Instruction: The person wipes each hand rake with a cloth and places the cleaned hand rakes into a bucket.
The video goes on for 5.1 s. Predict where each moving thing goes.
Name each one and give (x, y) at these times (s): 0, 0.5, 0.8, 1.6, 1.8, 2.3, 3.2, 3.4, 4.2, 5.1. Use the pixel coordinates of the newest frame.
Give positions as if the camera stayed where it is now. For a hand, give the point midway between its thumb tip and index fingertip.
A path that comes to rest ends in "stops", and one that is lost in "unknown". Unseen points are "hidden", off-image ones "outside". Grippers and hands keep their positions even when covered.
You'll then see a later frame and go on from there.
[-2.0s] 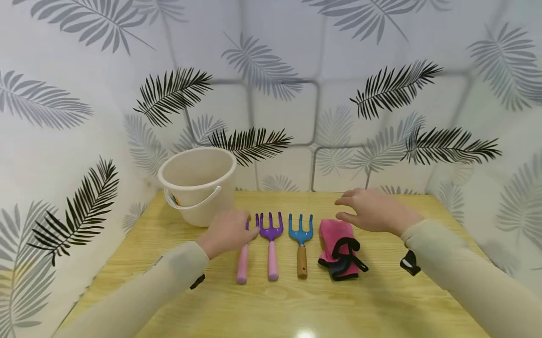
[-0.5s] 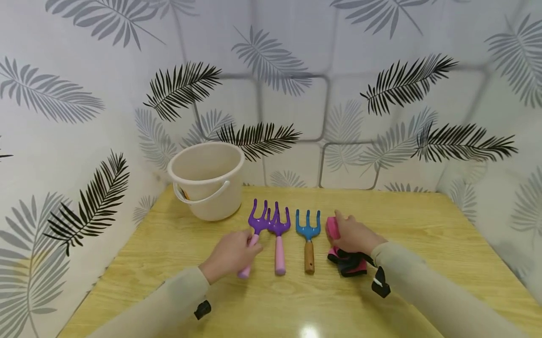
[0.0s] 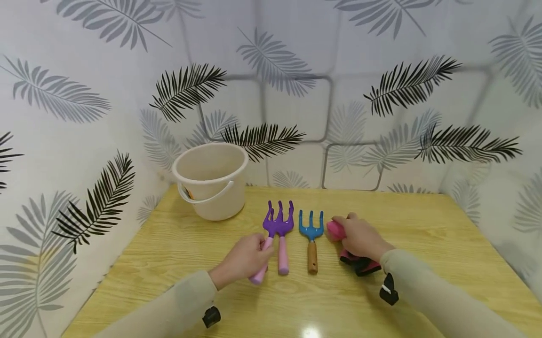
purple hand rake with pink handle: (268, 240) (283, 243) (290, 245) (295, 253) (293, 249) (293, 252) (291, 250) (291, 250) (293, 257) (293, 260)
pink cloth with black trim: (348, 252) (328, 234) (310, 233) (303, 238) (305, 240) (310, 243) (306, 241) (309, 242) (304, 236) (294, 220)
left hand: (272, 242) (289, 243) (295, 247) (299, 255) (298, 252) (298, 255) (296, 252) (297, 252) (299, 258) (296, 263)
right hand: (334, 223) (314, 219) (302, 228) (302, 234) (302, 236) (308, 238) (305, 238) (307, 235) (304, 239) (293, 225)

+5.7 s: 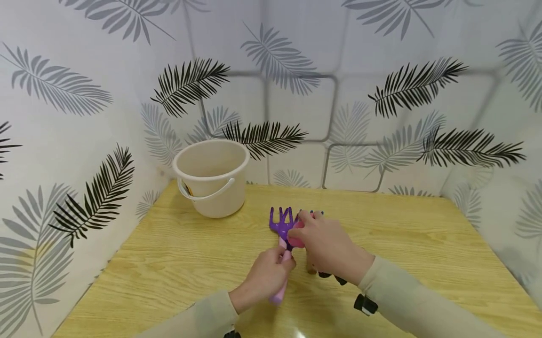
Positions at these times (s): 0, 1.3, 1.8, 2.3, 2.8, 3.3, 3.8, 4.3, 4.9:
pink cloth with black trim: (299, 238) (308, 242) (318, 231) (316, 229) (316, 229) (303, 237) (313, 215) (295, 235) (291, 230)
left hand: (294, 255) (296, 249) (298, 250) (296, 247) (297, 250) (300, 251) (305, 257) (299, 254) (298, 259)
right hand: (300, 239) (305, 242) (315, 227) (314, 226) (314, 227) (305, 235) (308, 226) (297, 235) (293, 229)

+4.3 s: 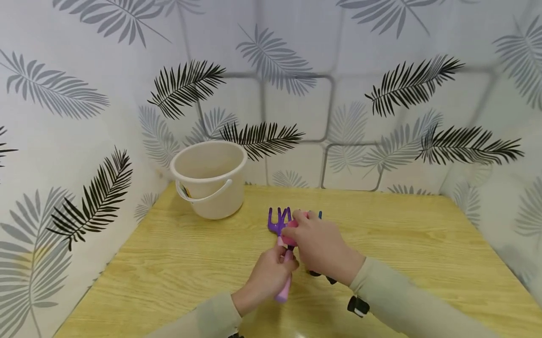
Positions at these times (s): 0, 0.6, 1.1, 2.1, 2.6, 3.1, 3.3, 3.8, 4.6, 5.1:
pink cloth with black trim: (292, 235) (288, 231) (300, 234) (301, 248) (293, 237) (309, 248) (299, 251) (299, 244) (315, 244) (321, 224)
right hand: (294, 235) (290, 229) (300, 238) (301, 247) (296, 238) (304, 244) (299, 246) (300, 244) (314, 240) (319, 230)

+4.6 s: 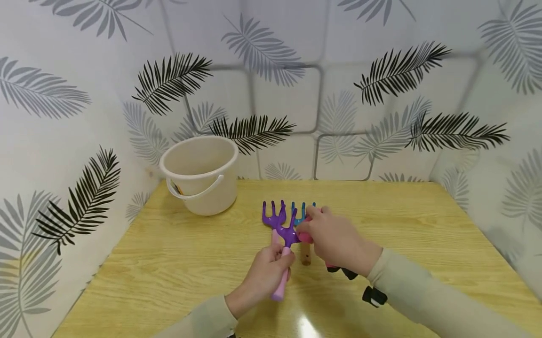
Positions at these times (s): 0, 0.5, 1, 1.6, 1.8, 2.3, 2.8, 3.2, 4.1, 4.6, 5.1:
pink cloth with black trim: (307, 237) (314, 216) (296, 240) (293, 230) (299, 231) (305, 234) (299, 240) (291, 233) (290, 236) (287, 226) (299, 238)
right hand: (306, 232) (312, 222) (296, 241) (294, 227) (294, 226) (298, 226) (296, 237) (292, 227) (290, 231) (288, 221) (297, 233)

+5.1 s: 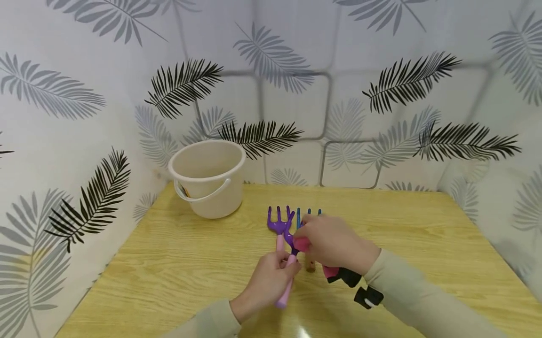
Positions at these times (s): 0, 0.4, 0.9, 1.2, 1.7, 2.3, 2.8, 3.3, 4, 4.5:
purple hand rake with pink handle: (292, 256) (292, 255) (291, 255) (289, 254) (292, 258) (291, 258) (290, 260) (297, 266) (289, 253) (285, 244)
pink cloth with black trim: (305, 244) (300, 245) (312, 232) (318, 208) (298, 235) (301, 249) (298, 249) (289, 240) (319, 240) (330, 238)
left hand: (299, 255) (300, 255) (298, 255) (296, 252) (300, 258) (298, 260) (297, 263) (299, 271) (295, 255) (288, 239)
right hand: (303, 239) (300, 241) (313, 228) (311, 223) (301, 235) (300, 241) (296, 244) (288, 235) (310, 233) (310, 218)

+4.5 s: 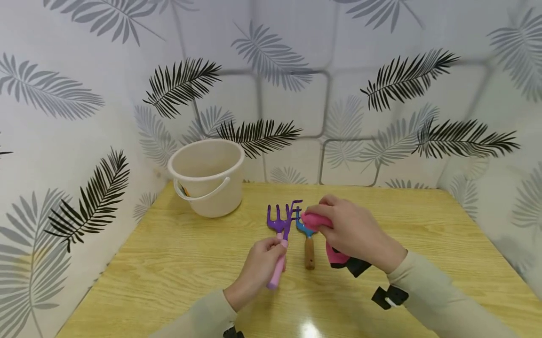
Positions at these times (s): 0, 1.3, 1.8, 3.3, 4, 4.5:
purple hand rake with pink handle: (284, 242) (287, 250) (290, 252) (283, 250) (283, 252) (293, 261)
pink cloth with black trim: (329, 236) (306, 246) (323, 233) (287, 232) (285, 243) (278, 237)
left hand: (286, 237) (294, 248) (297, 250) (292, 251) (291, 253) (296, 262)
right hand: (308, 216) (300, 235) (310, 214) (286, 226) (287, 237) (277, 234)

